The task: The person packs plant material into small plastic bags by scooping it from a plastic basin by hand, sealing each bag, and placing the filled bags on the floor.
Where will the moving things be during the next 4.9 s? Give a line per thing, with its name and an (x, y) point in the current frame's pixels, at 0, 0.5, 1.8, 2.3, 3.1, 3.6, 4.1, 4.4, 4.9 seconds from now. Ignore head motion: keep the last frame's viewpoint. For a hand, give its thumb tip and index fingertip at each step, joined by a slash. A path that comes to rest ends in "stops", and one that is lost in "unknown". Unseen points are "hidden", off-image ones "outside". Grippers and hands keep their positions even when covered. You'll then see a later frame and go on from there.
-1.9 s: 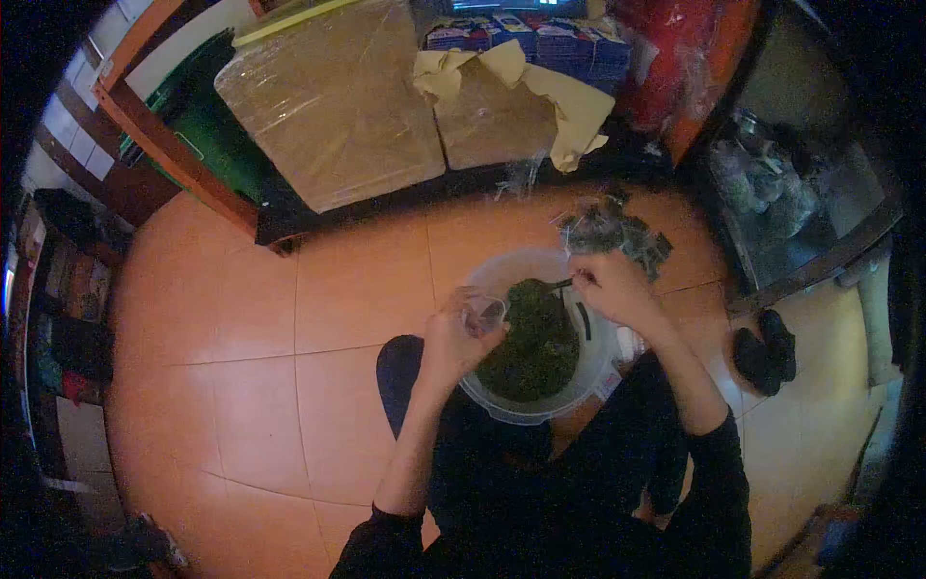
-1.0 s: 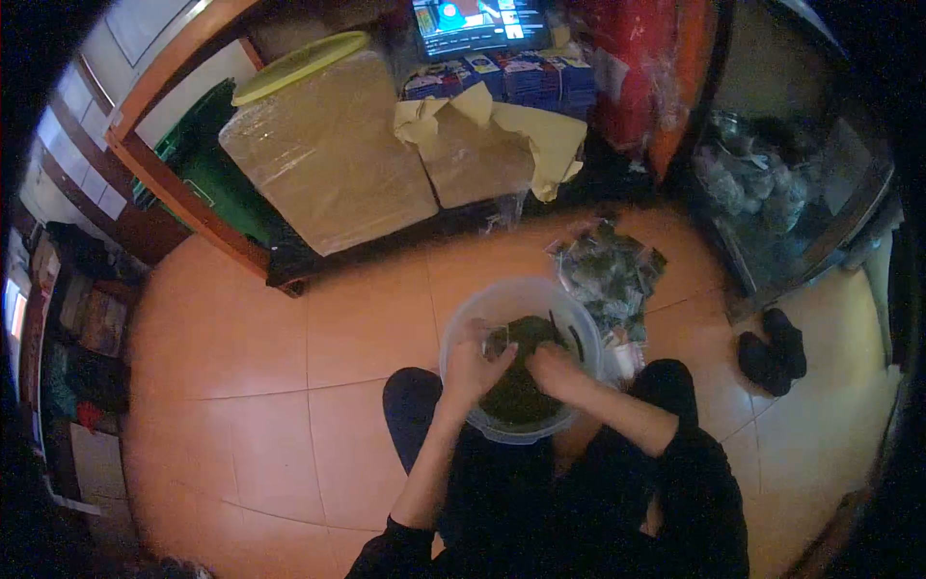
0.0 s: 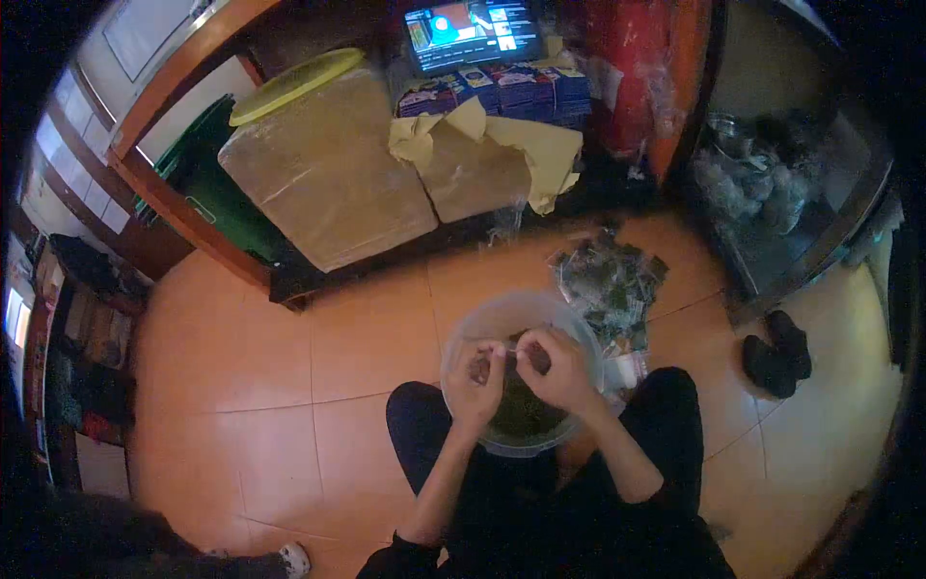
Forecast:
small clear zip bag: hidden hidden (509, 377) (527, 385) (544, 375) (536, 363) (538, 369) (531, 389) (462, 337)
left hand: (498, 349)/(496, 350) (501, 358)/(499, 357) (504, 375)/(510, 353) (514, 374)/(510, 378) (533, 390)/(529, 389) (521, 387)/(509, 366) (529, 393)/(499, 341) (538, 405)/(532, 370) (482, 334)/(465, 316)
right hand: (521, 355)/(528, 349) (513, 363)/(521, 355) (516, 387)/(518, 379) (544, 362)/(549, 359) (535, 402)/(537, 395) (553, 377)/(564, 375) (568, 369)/(569, 364) (544, 377)/(547, 372) (567, 334)/(562, 319)

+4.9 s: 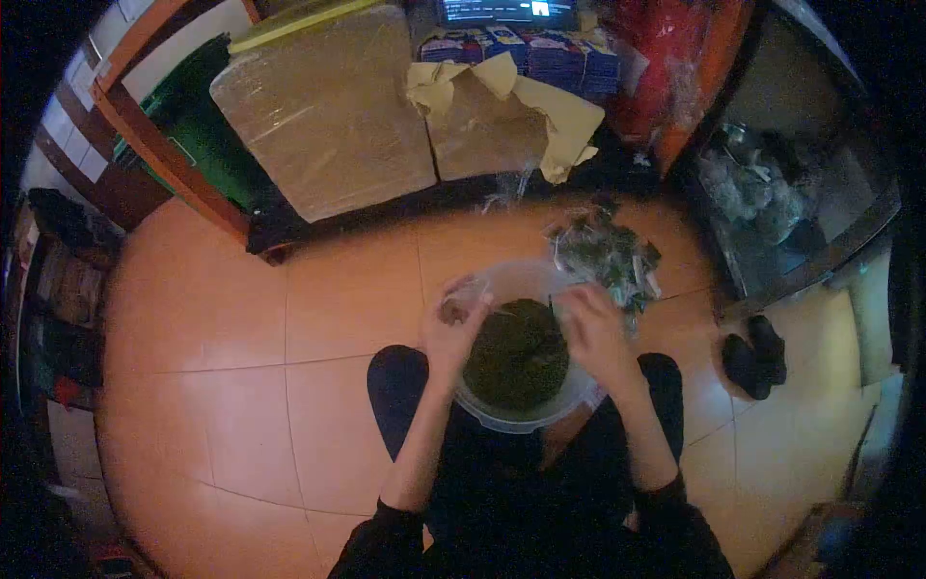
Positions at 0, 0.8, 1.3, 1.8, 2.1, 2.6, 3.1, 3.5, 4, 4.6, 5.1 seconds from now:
small black spoon: (551, 308) (551, 308) (551, 308) (540, 321) (503, 345) (530, 329) (557, 304) (554, 302) hidden hidden hidden
small clear zip bag: (464, 301) (454, 291) (455, 293) (446, 305) (471, 325) (454, 325) (488, 341) (505, 337) (486, 332) (523, 328) (518, 334)
left hand: (487, 300)/(469, 279) (466, 292)/(462, 291) (476, 298)/(460, 288) (470, 311)/(441, 278) (492, 335)/(469, 301) (475, 335)/(444, 292) (503, 351)/(488, 310) (511, 338)/(497, 302) (499, 334)/(477, 305) (502, 324)/(500, 317) (507, 331)/(507, 328)
right hand: (579, 308)/(575, 293) (528, 356)/(527, 352) (518, 356)/(516, 357) (540, 331)/(535, 328) (500, 346)/(498, 345) (540, 335)/(536, 330) (581, 307)/(571, 301) (576, 319)/(568, 295) (533, 353)/(527, 323) (535, 318)/(544, 319) (526, 331)/(531, 329)

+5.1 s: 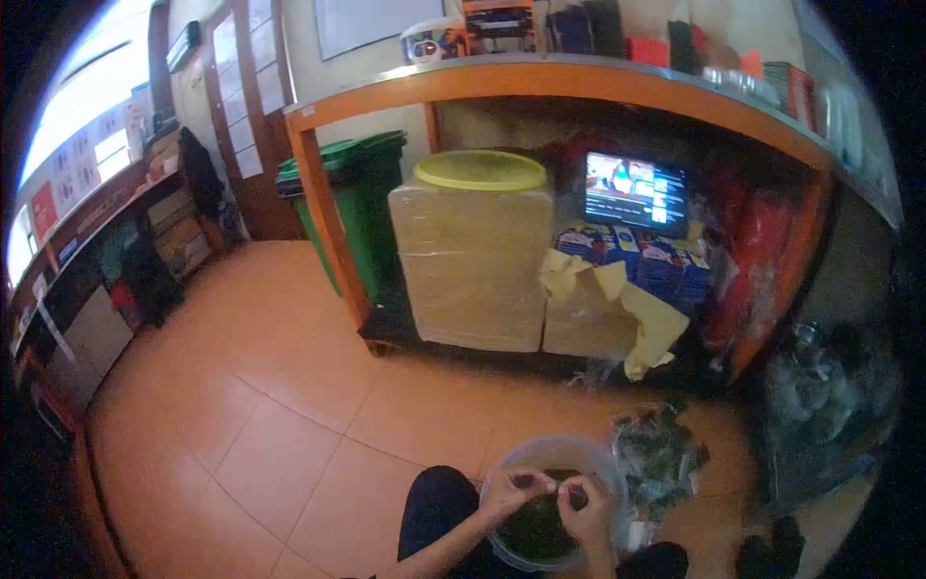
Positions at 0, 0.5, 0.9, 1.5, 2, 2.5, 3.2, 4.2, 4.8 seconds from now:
small clear zip bag: hidden hidden hidden hidden hidden hidden (643, 532) (577, 501) (576, 502)
left hand: (550, 486)/(550, 484) (545, 481)/(544, 481) (544, 478)/(543, 475) (534, 460)/(536, 484) (534, 464)/(536, 485) (535, 466)/(536, 486) (535, 466)/(536, 487) (575, 496)/(576, 495) (555, 520)/(552, 510)
right hand: (564, 490)/(569, 490) (565, 495)/(572, 492) (569, 498)/(577, 497) (659, 503)/(665, 503) (637, 534)/(651, 530) (634, 530)/(646, 531) (652, 528)/(656, 528) (575, 524)/(580, 522) (586, 514)/(595, 516)

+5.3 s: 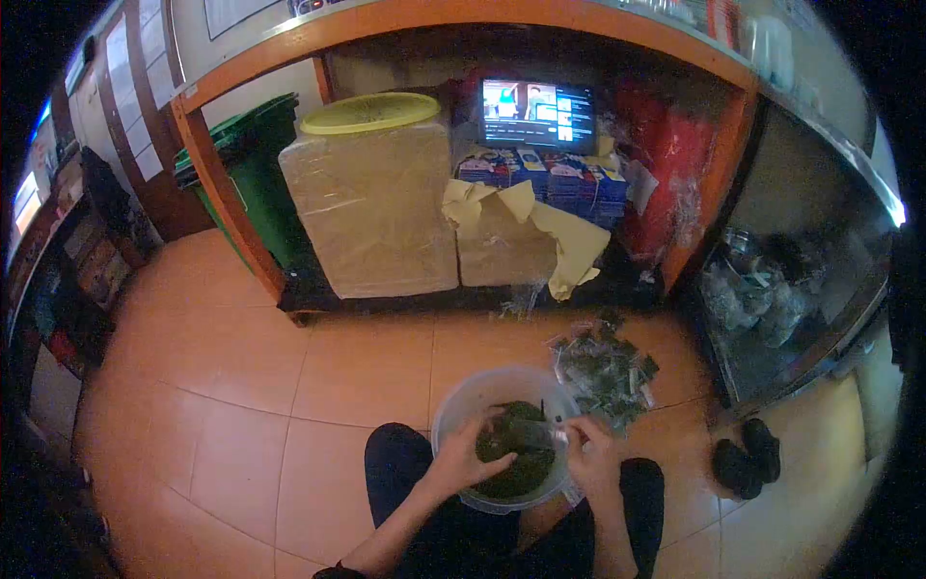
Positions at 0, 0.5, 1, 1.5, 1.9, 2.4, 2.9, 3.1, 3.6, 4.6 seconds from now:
small black spoon: (543, 411) (543, 411) (543, 411) (522, 420) (507, 426) (524, 417) (541, 413) (546, 398) (529, 398) (546, 410)
small clear zip bag: (532, 433) (518, 442) (462, 404) (435, 390) (440, 394) (445, 390) (457, 411) (476, 425) (486, 420) (505, 423)
left hand: (514, 461)/(503, 411) (523, 457)/(519, 424) (479, 409)/(457, 389) (446, 389)/(446, 390) (453, 393)/(450, 395) (465, 393)/(440, 374) (470, 421)/(451, 388) (490, 435)/(475, 401) (491, 420)/(484, 391) (491, 423)/(489, 419)
right hand: (567, 430)/(568, 424) (533, 438)/(536, 432) (528, 448)/(533, 437) (518, 412)/(512, 402) (512, 434)/(508, 430) (533, 421)/(529, 414) (551, 413)/(548, 407) (571, 396)/(566, 391) (554, 408)/(550, 386) (524, 425)/(527, 423)

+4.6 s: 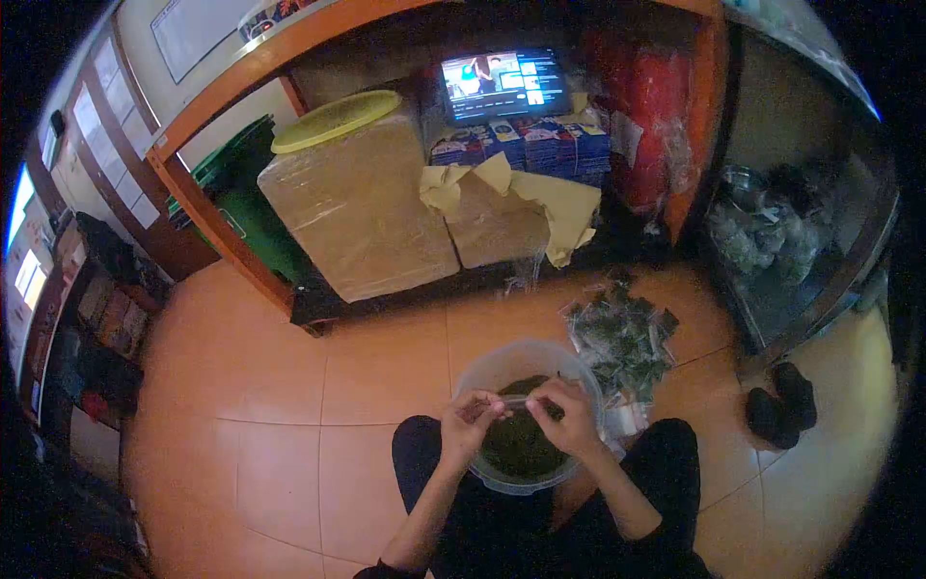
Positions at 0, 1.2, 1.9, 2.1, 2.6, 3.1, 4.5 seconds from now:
small clear zip bag: (515, 402) (507, 418) (515, 428) (545, 403) hidden hidden hidden
small clear zip bag: hidden hidden hidden hidden hidden (628, 418) (534, 418)
left hand: (502, 404)/(499, 400) (498, 417)/(498, 417) (511, 413)/(509, 415) (491, 402)/(495, 413) (488, 400)/(495, 409) (495, 400)/(500, 402) (528, 436)/(526, 436)
right hand: (534, 402)/(537, 399) (516, 423)/(525, 414) (524, 430)/(532, 423) (561, 404)/(562, 400) (640, 407)/(650, 402) (640, 417)/(648, 411) (536, 443)/(541, 439)

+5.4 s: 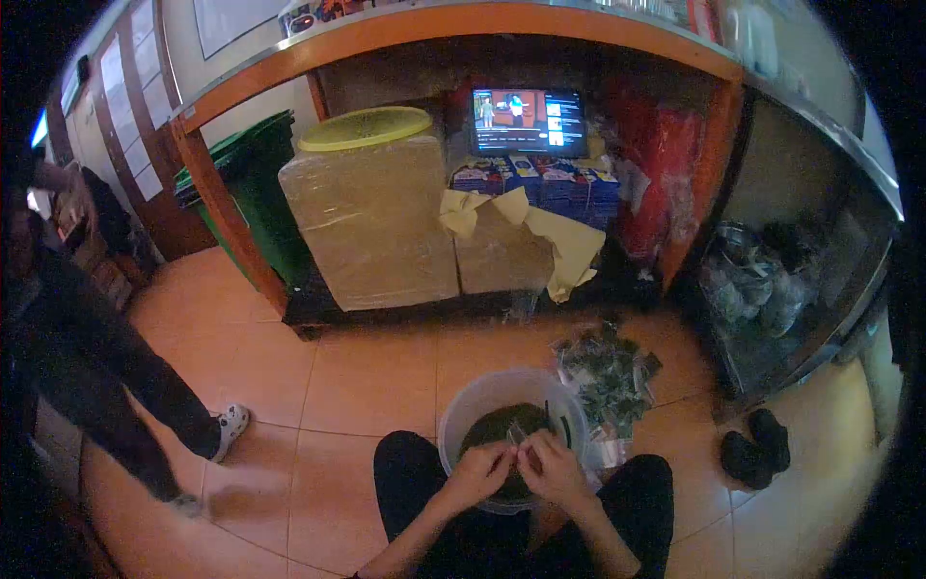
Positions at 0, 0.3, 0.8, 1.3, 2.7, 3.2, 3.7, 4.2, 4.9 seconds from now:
small black spoon: (547, 413) (547, 413) (547, 413) (547, 413) (547, 413) (522, 428) (535, 423) (526, 411) (548, 410)
small clear zip bag: (517, 437) (520, 449) (521, 447) (516, 456) (463, 398) (456, 401) (455, 412) (498, 444) (486, 422)
left hand: (515, 451)/(512, 452) (518, 471)/(516, 467) (529, 470)/(520, 428) (528, 470)/(525, 431) (474, 404)/(465, 405) (473, 404)/(444, 384) (470, 417)/(446, 385) (511, 445)/(500, 406) (498, 434)/(488, 400)
right hand: (522, 453)/(531, 448) (521, 474)/(523, 470) (534, 438)/(537, 432) (529, 447)/(537, 445) (513, 447)/(508, 443) (528, 433)/(528, 431) (538, 421)/(539, 422) (547, 423)/(539, 410) (525, 457)/(526, 444)

